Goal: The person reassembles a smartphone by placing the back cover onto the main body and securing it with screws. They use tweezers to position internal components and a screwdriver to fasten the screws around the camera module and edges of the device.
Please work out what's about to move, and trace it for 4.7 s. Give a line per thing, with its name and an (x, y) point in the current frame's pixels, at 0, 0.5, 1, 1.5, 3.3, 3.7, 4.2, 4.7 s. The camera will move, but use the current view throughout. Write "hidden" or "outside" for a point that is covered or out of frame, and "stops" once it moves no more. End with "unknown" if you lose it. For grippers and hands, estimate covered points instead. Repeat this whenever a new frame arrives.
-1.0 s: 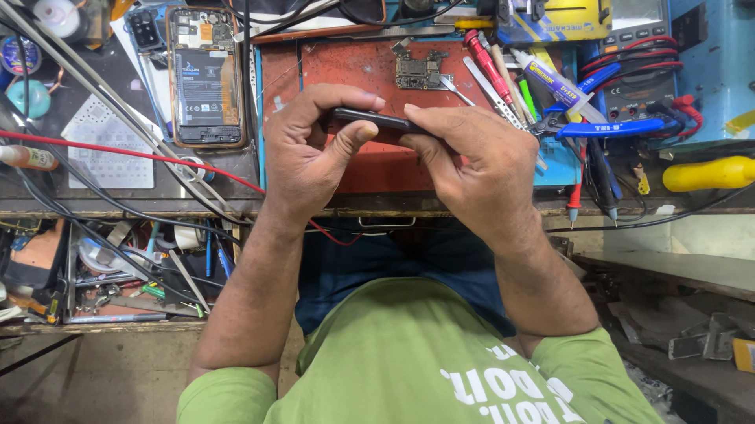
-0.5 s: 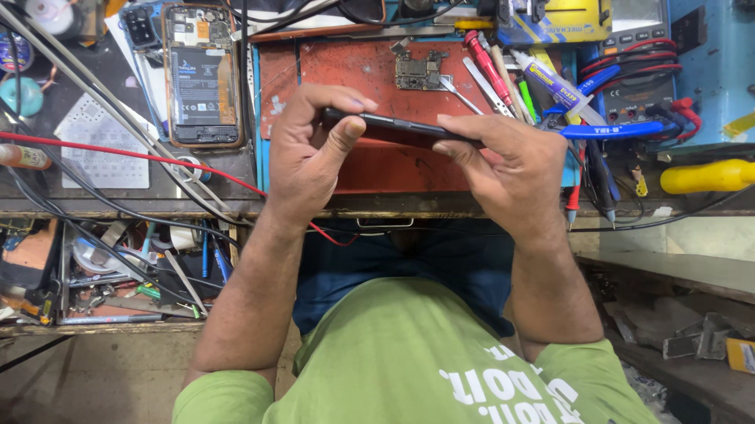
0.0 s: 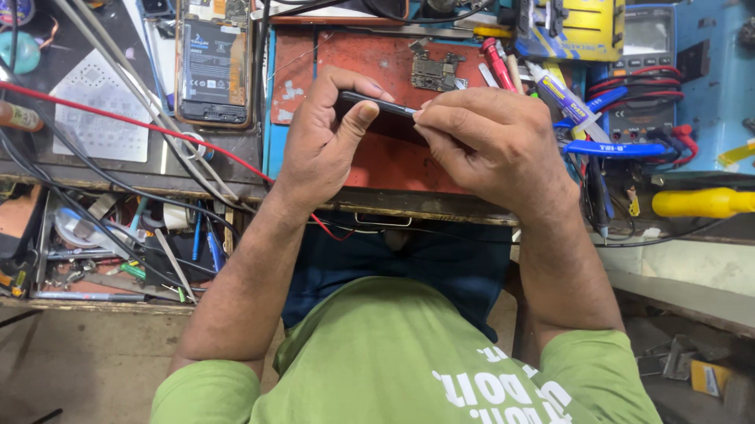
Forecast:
black smartphone: (405, 121) (401, 130) (403, 129) (405, 126) (410, 125) (410, 126) (421, 126) (421, 131)

